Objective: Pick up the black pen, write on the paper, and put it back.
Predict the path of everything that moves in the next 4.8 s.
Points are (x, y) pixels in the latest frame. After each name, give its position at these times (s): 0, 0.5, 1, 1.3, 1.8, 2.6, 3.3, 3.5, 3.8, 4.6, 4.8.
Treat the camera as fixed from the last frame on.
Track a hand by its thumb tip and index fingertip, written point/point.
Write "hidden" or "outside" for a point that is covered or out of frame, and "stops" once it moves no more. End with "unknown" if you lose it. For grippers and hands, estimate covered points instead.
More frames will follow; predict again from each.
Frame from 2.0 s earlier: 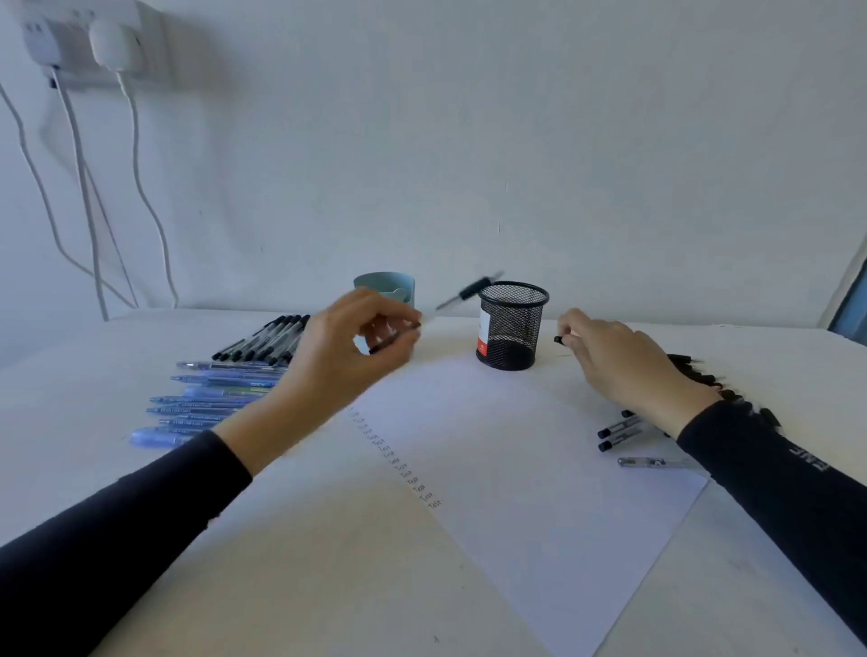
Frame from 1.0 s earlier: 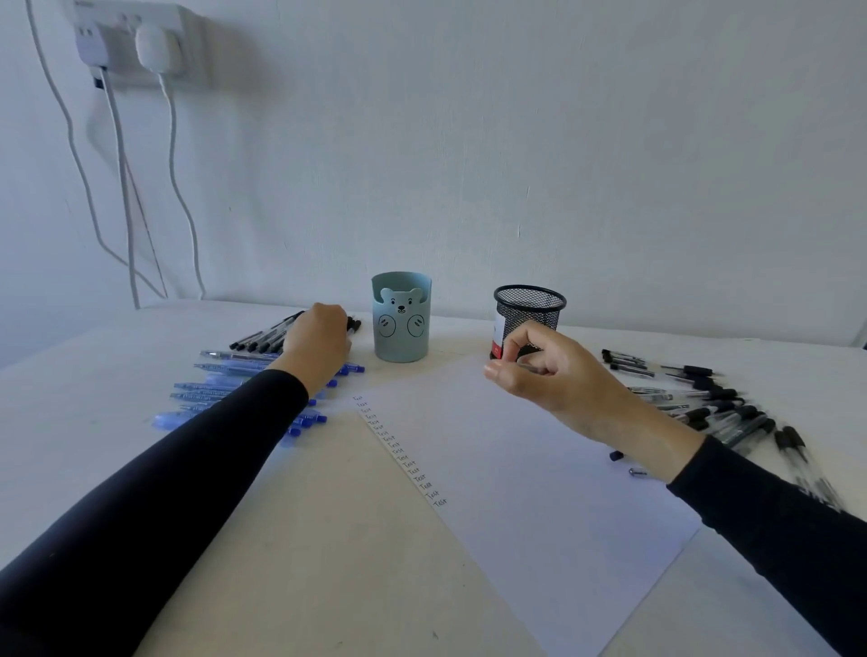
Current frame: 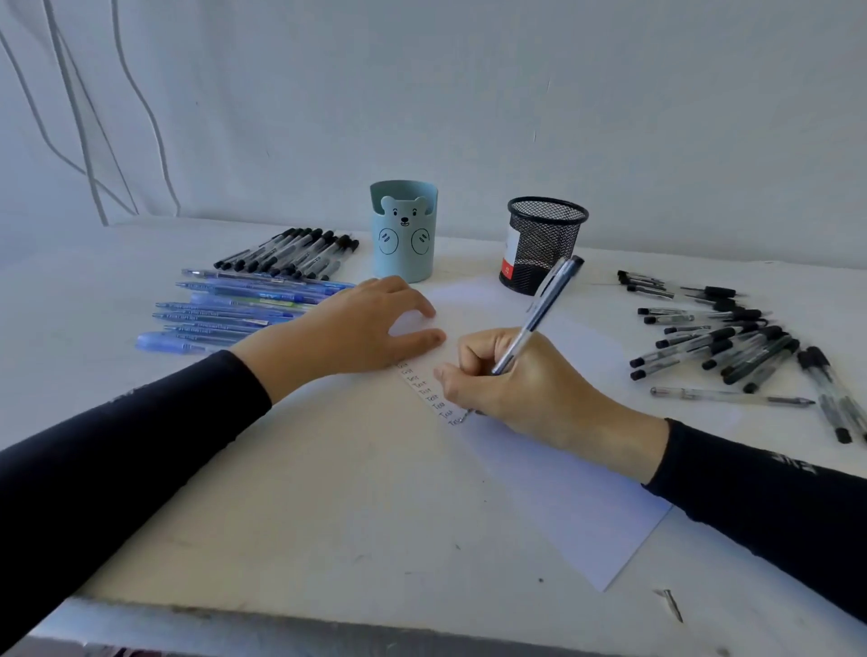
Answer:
black gel pen: (523, 336) (516, 340) (513, 342) (513, 341) (516, 338) (525, 294) (498, 362) (498, 362) (497, 360) (341, 244) (343, 234)
black gel pen: hidden hidden hidden hidden hidden hidden hidden hidden (658, 283) (574, 276) (555, 288)
left hand: (439, 334)/(434, 312) (441, 334)/(434, 311) (440, 335)/(435, 311) (442, 336)/(434, 313) (440, 336)/(434, 312) (427, 325)/(429, 313) (438, 322)/(444, 311) (483, 360)/(488, 344) (474, 368)/(486, 346) (336, 245)/(334, 254) (332, 244)/(325, 257)
right hand: (430, 377)/(491, 393) (436, 384)/(486, 398) (439, 392)/(490, 400) (442, 392)/(492, 399) (444, 386)/(487, 397) (502, 268)/(488, 272) (522, 310)/(497, 309) (623, 283)/(602, 290) (672, 292)/(667, 309) (529, 272)/(552, 279) (500, 291)/(538, 286)

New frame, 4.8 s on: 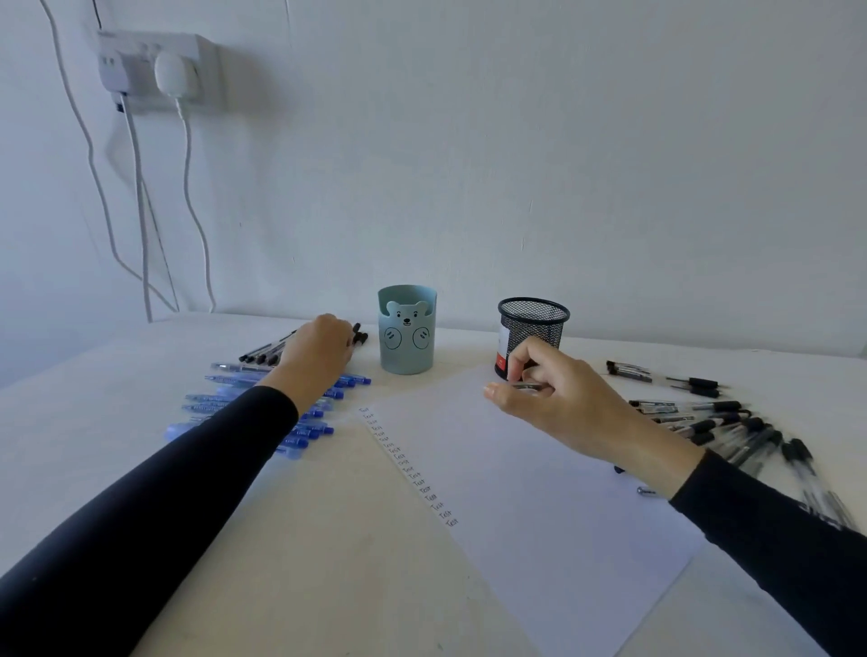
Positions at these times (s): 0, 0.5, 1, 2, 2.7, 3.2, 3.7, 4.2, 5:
black gel pen: (534, 386) (542, 381) (528, 430) (501, 440) (500, 438) (502, 436) (496, 408) (468, 433) (484, 451)
left hand: (344, 340)/(337, 350) (351, 348)/(349, 354) (430, 410)/(428, 398) (434, 426)/(434, 404) (434, 426)/(434, 402) (434, 426)/(434, 402) (434, 428)/(435, 406) (428, 430)/(435, 407) (472, 458)/(483, 447)
right hand: (485, 389)/(520, 384) (511, 342)/(468, 379) (426, 459)/(467, 475) (429, 483)/(476, 499) (433, 485)/(481, 499) (439, 489)/(484, 497) (465, 384)/(459, 391) (471, 431)/(456, 426) (628, 372)/(621, 350)

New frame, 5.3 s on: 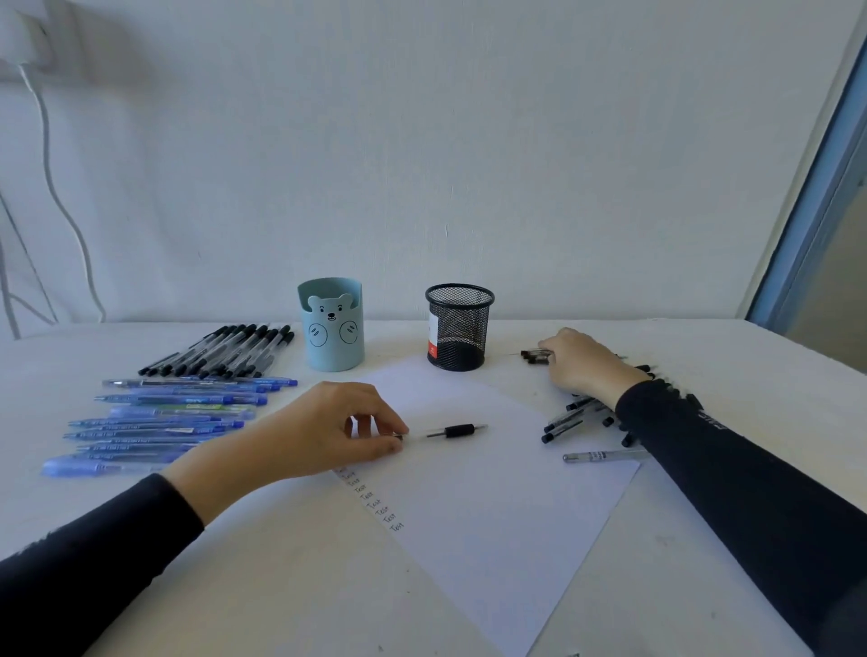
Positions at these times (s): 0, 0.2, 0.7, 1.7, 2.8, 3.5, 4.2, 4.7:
black gel pen: (417, 436) (409, 397) (260, 311) hidden hidden hidden hidden hidden
black gel pen: (547, 355) (534, 361) (525, 369) (500, 345) (446, 419) (440, 428) stops
left hand: (401, 441)/(411, 432) (398, 405)/(399, 397) (259, 311)/(256, 313) (329, 380)/(329, 377) (377, 427)/(386, 406) stops
right hand: (564, 360)/(556, 364) (547, 359)/(533, 357) (553, 363)/(541, 370) (462, 291)/(451, 321) (382, 467)/(434, 470) (376, 485)/(430, 480) stops

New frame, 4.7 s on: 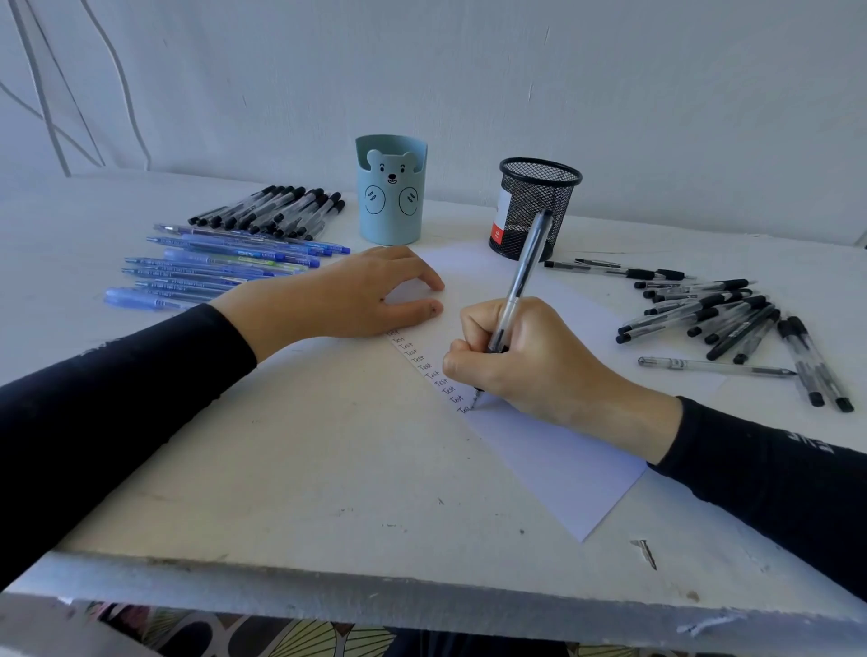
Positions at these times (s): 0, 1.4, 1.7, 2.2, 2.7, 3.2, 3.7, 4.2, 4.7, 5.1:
black gel pen: (512, 305) (494, 333) (494, 330) (306, 121) (271, 187) hidden hidden hidden hidden hidden
black gel pen: (603, 270) (603, 270) (585, 271) (557, 250) (551, 268) (562, 311) (530, 316) stops
left hand: (438, 306)/(443, 288) (435, 288)/(433, 275) (473, 348)/(484, 321) (298, 126)/(298, 120) (274, 190)/(265, 211) (439, 297)/(450, 290) (440, 308)/(449, 296) stops
right hand: (442, 361)/(502, 358) (550, 264)/(524, 250) (580, 267)/(568, 258) (505, 263)/(518, 270) (484, 256)/(462, 254) (432, 354)/(493, 368) (438, 366)/(495, 381) (439, 369)/(499, 384) (441, 370)/(498, 377) (446, 373)/(506, 380)

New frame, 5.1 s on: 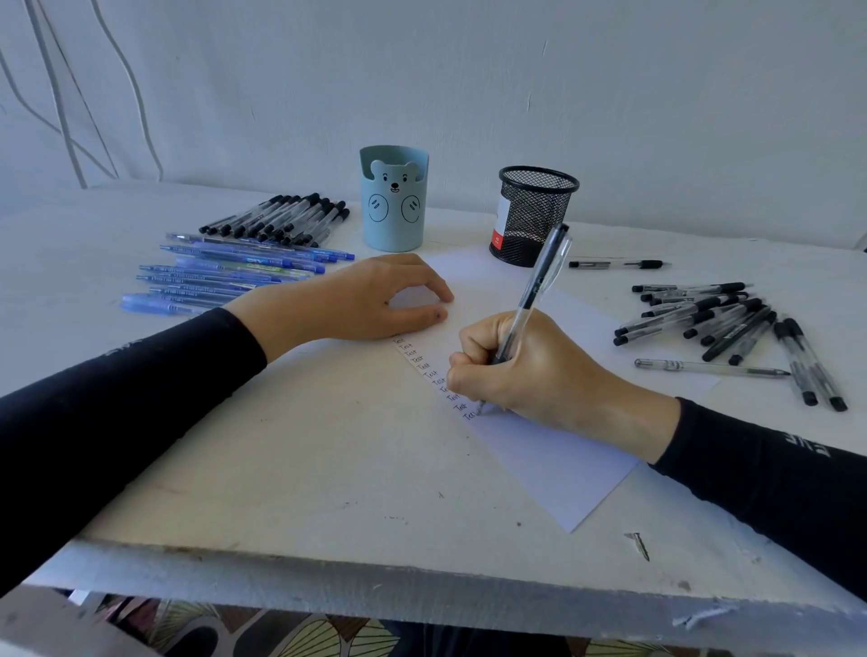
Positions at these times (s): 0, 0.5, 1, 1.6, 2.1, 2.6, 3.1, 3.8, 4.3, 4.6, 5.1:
black gel pen: (523, 314) (540, 264) (493, 317) (480, 338) (474, 265) (265, 192) (270, 199) hidden hidden hidden hidden
black gel pen: (619, 264) (619, 264) (619, 264) (609, 260) (587, 261) (499, 307) (556, 267) (528, 315) (521, 325) stops
left hand: (443, 313)/(455, 301) (440, 313)/(452, 301) (417, 294)/(427, 290) (462, 312)/(467, 308) (454, 282)/(460, 269) (265, 195)/(264, 214) (289, 184)/(283, 195) (445, 314)/(448, 298) stops
right hand: (447, 373)/(504, 379) (466, 290)/(498, 340) (482, 320)/(468, 318) (604, 272)/(572, 252) (589, 260)/(584, 259) (432, 356)/(458, 304) (502, 246)/(462, 244) (449, 360)/(512, 366) (446, 378)/(507, 378) stops

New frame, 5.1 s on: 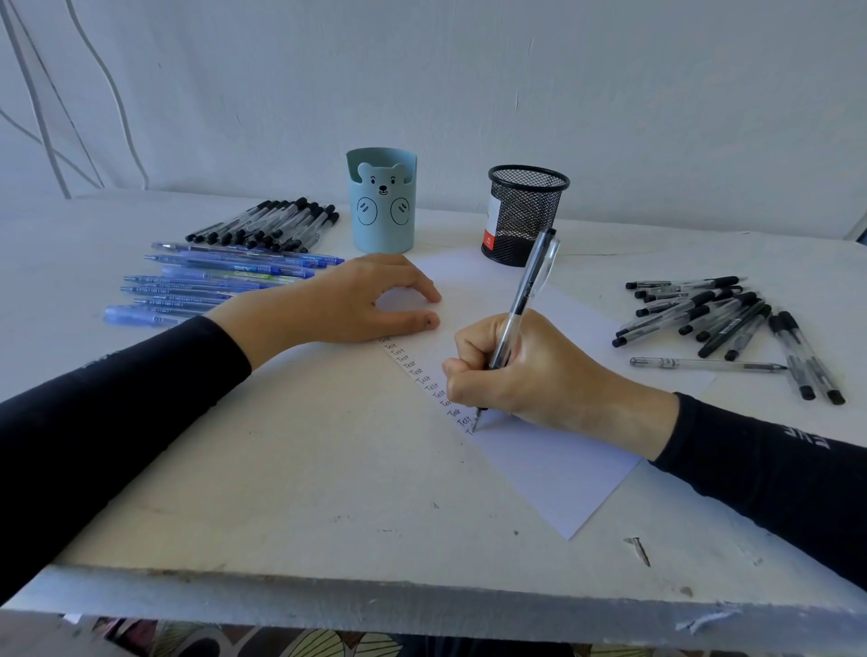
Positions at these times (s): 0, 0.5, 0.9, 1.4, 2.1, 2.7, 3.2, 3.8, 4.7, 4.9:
black gel pen: (513, 325) (514, 324) (513, 324) (504, 299) (476, 338) (491, 334) (453, 257) (289, 186) hidden hidden
silver clear pen: (709, 364) (709, 364) (709, 364) (709, 364) (709, 364) (709, 364) (607, 352) (613, 345) (547, 265) (540, 289)
bunch of black pens: (713, 316) (713, 316) (713, 316) (713, 316) (713, 316) (715, 317) (637, 277) (652, 262) stops
left hand: (433, 321)/(439, 301) (435, 319)/(440, 301) (434, 320)/(440, 300) (424, 309)/(433, 304) (412, 298)/(423, 299) (462, 344)/(472, 334) (432, 274)/(431, 269) (286, 195)/(281, 197) (248, 185)/(242, 216) (345, 216)/(327, 235)
right hand: (442, 382)/(499, 381) (444, 378)/(503, 381) (446, 377)/(504, 379) (477, 273)/(448, 272) (479, 322)/(448, 296) (703, 332)/(705, 295) (575, 275)/(603, 254) (603, 338)/(583, 328) (501, 287)/(485, 284) (473, 316)/(471, 317)

